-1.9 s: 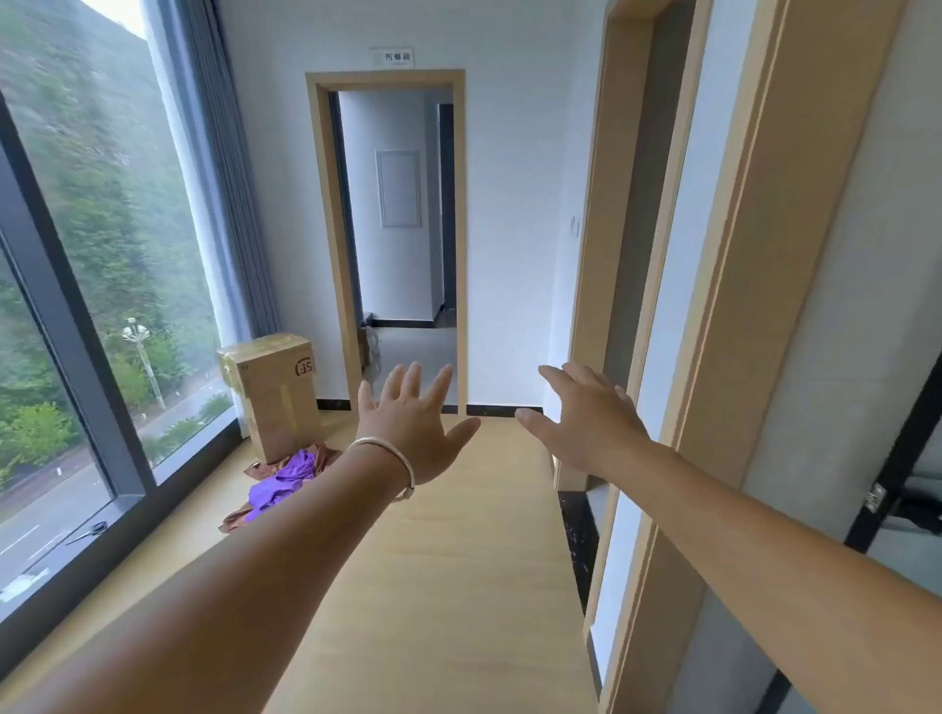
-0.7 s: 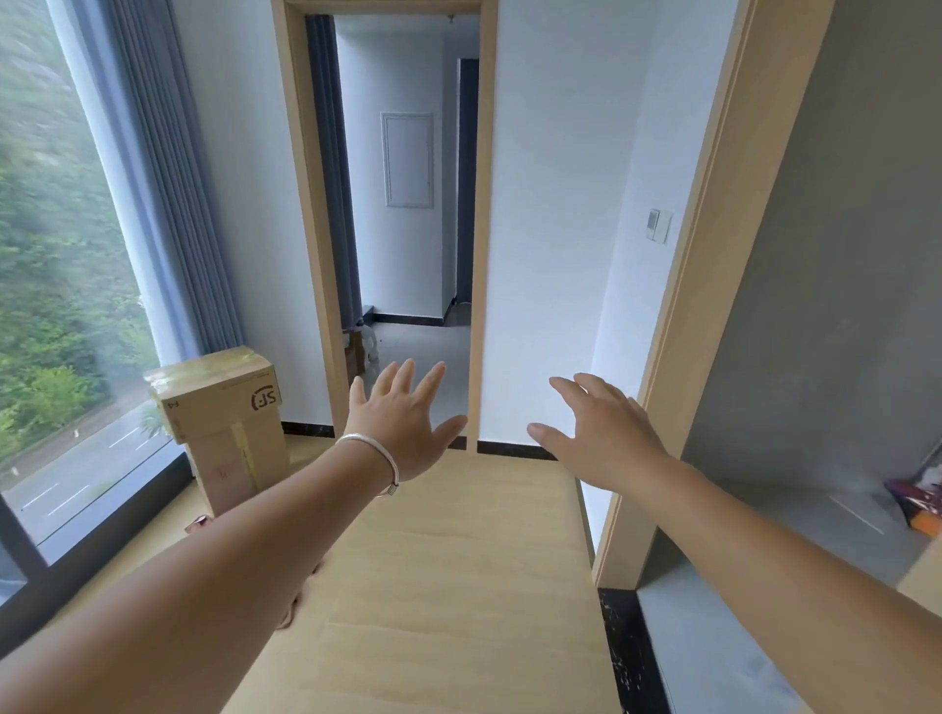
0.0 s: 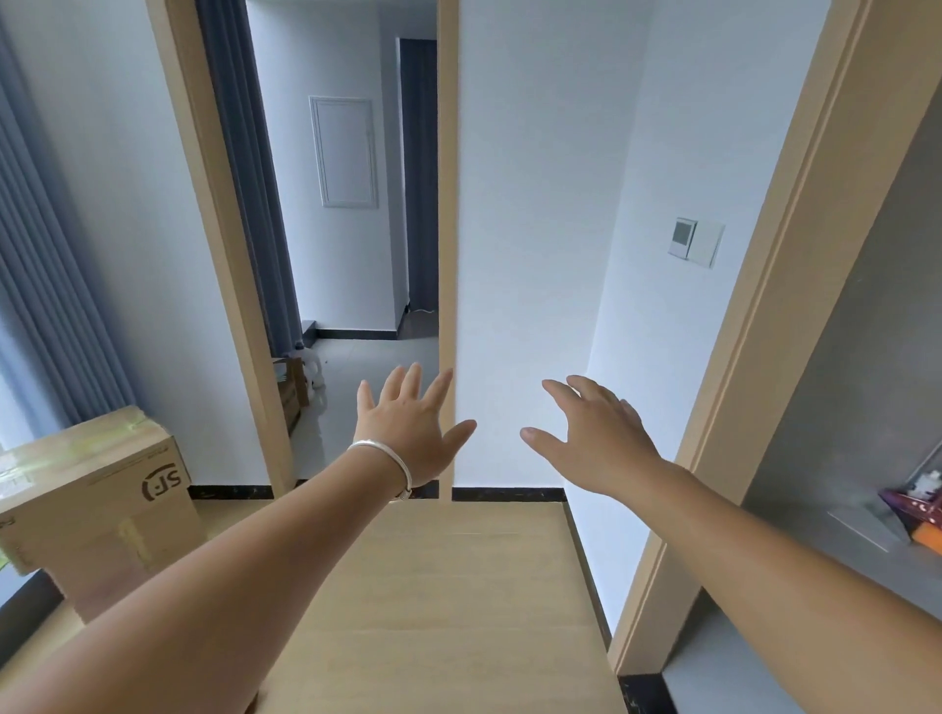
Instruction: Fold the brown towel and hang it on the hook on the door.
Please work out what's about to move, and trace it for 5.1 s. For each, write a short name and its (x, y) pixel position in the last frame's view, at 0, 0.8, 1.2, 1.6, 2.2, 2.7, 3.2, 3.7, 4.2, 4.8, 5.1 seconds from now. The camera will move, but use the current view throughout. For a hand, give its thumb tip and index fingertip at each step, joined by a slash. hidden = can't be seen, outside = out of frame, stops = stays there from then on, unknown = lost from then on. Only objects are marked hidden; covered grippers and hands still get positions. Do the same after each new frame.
brown towel: (209, 639) (209, 639) (209, 639) (209, 639) (209, 639) (209, 639) (209, 639) (204, 659) (219, 644) outside outside
left hand: (471, 417)/(448, 360) (493, 305)/(477, 279) (457, 278)/(445, 258) (372, 288)/(355, 273) (224, 395)/(185, 398) (211, 496)/(182, 518) (231, 629)/(224, 651) (258, 697)/outside (216, 708)/(220, 701) outside outside
right hand: (526, 424)/(546, 378) (526, 306)/(534, 287) (489, 280)/(496, 264) (396, 288)/(396, 274) (248, 370)/(229, 367) (213, 459)/(191, 465) (211, 595)/(190, 611) (249, 689)/(242, 707) (196, 713)/(203, 710) outside outside

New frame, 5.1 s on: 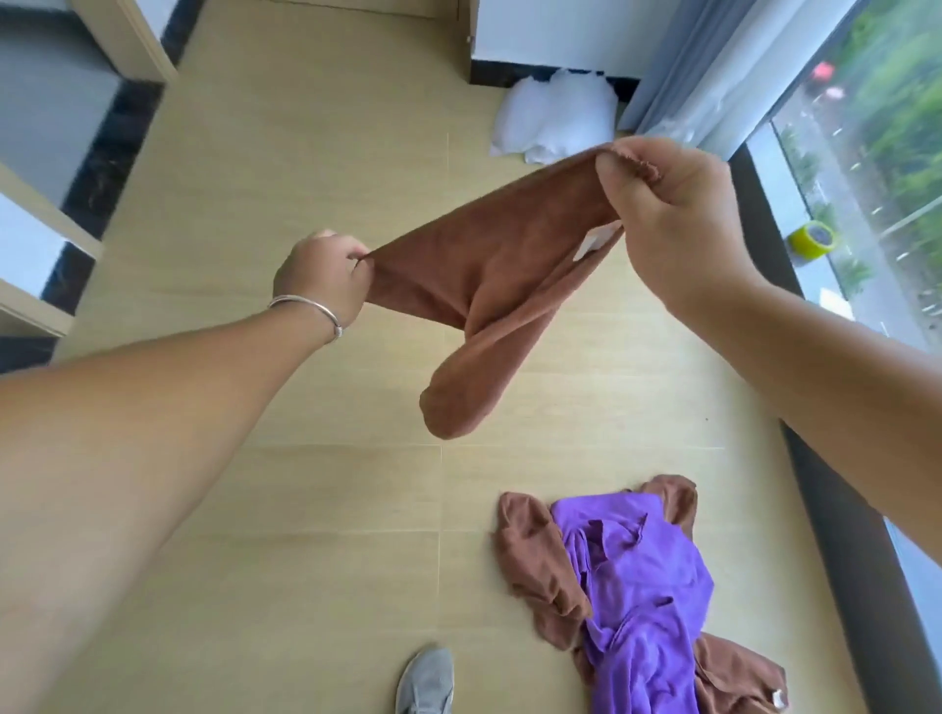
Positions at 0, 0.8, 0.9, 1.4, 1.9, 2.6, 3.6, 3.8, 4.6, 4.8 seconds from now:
brown towel: (500, 280) (421, 463) (424, 487) (424, 554) (426, 534) (434, 495) (413, 491) (408, 502) hidden hidden
left hand: (365, 257)/(372, 262) (284, 553)/(285, 551) (304, 602)/(302, 602) outside (351, 531)/(352, 528) (382, 530)/(384, 507) (333, 533)/(344, 507) (304, 497)/(312, 485) unknown
right hand: (611, 159)/(590, 182) (539, 544)/(530, 541) (535, 594)/(526, 589) (510, 711)/outside (495, 531)/(491, 531) (460, 525)/(459, 506) (474, 506)/(475, 489) (482, 478)/(492, 478) unknown

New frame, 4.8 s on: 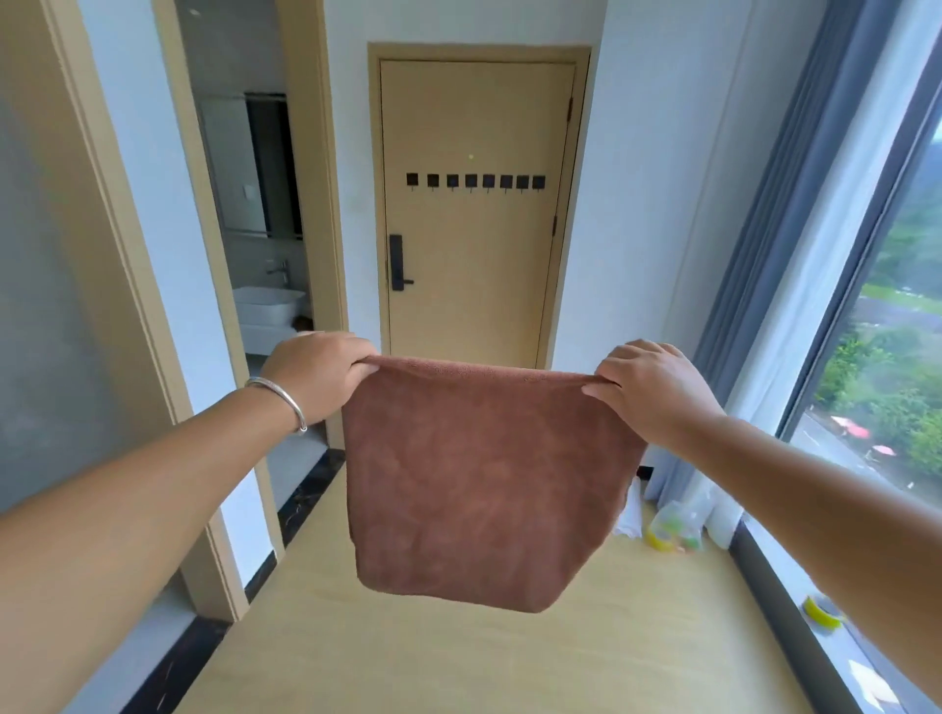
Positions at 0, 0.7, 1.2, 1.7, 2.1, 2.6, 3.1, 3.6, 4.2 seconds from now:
brown towel: (486, 478) (433, 388) (441, 322) (445, 280) (415, 273) (392, 248) (410, 239) (416, 229) (403, 213)
left hand: (372, 356)/(374, 369) (324, 259)/(328, 273) (352, 230)/(353, 243) (367, 219)/(368, 228) (355, 216)/(356, 223) (346, 212)/(348, 218) (370, 201)/(370, 206) (383, 199)/(382, 202) (376, 190)/(379, 192)
right hand: (586, 379)/(598, 385) (544, 275)/(554, 293) (512, 239)/(519, 255) (493, 222)/(498, 232) (460, 218)/(465, 226) (431, 215)/(437, 221) (440, 205)/(443, 210) (442, 203)/(444, 208) (428, 193)/(429, 199)

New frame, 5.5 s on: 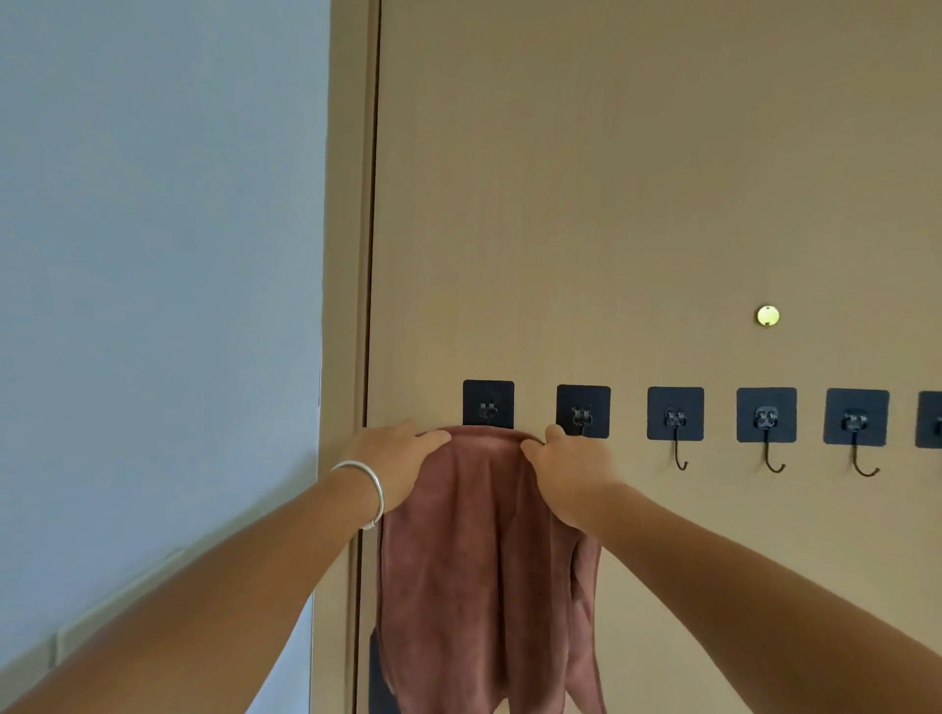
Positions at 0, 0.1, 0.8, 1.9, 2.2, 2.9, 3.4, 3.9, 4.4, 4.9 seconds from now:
brown towel: (486, 574) (482, 583) (475, 594) (510, 612) hidden hidden hidden hidden hidden hidden
left hand: (421, 456)/(450, 424) (412, 467)/(450, 433) (415, 535)/(422, 543) outside unknown
right hand: (545, 465)/(532, 447) (532, 486)/(523, 461) (511, 557)/(500, 534) outside unknown

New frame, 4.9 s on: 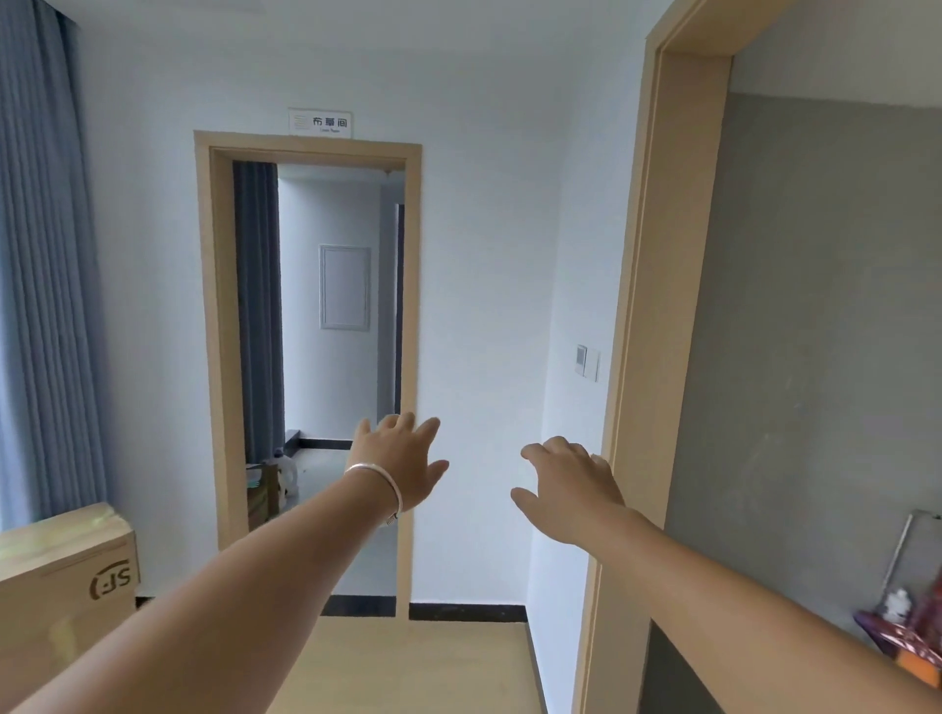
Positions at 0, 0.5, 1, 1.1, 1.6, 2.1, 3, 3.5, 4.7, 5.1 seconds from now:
left hand: (444, 458)/(433, 420) (454, 415)/(446, 394) (460, 394)/(451, 382) (456, 392)/(447, 380) (406, 360)/(400, 349) (310, 375)/(296, 366) (98, 441)/(64, 441) outside outside outside
right hand: (515, 483)/(525, 453) (501, 420)/(506, 403) (490, 397)/(494, 385) (486, 393)/(489, 382) (433, 368)/(435, 358) (339, 371)/(336, 363) (145, 427)/(125, 417) (53, 559)/(28, 563) outside outside

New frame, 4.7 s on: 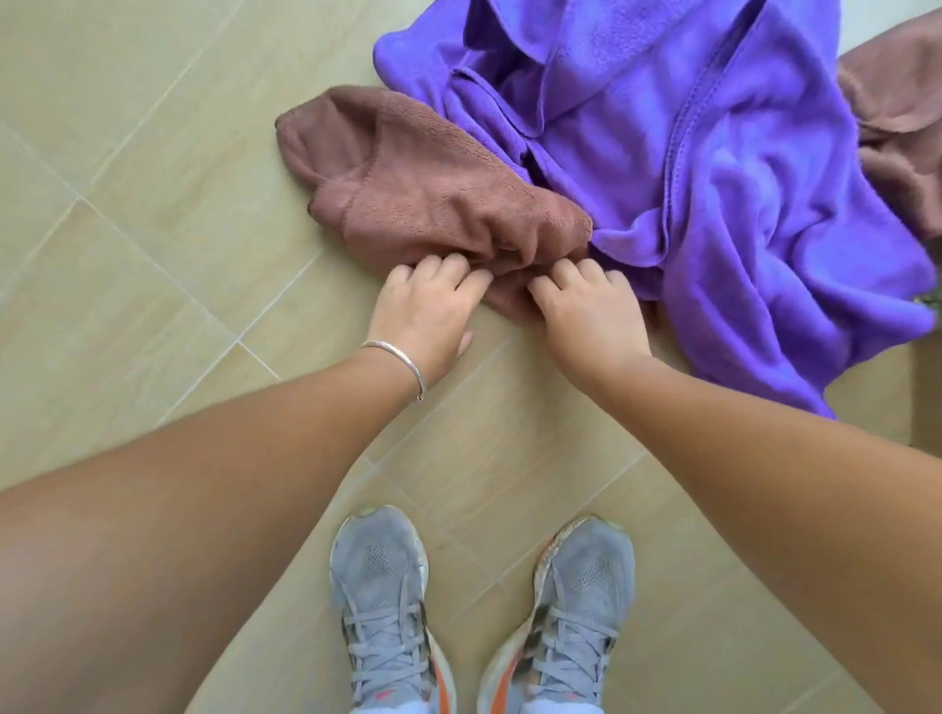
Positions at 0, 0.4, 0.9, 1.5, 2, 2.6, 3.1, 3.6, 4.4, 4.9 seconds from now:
brown towel: (434, 191) (421, 101) hidden hidden hidden hidden hidden hidden outside (84, 355)
left hand: (466, 338)/(476, 277) (448, 281)/(395, 205) unknown
right hand: (557, 300)/(546, 293) (496, 111)/(502, 132) unknown

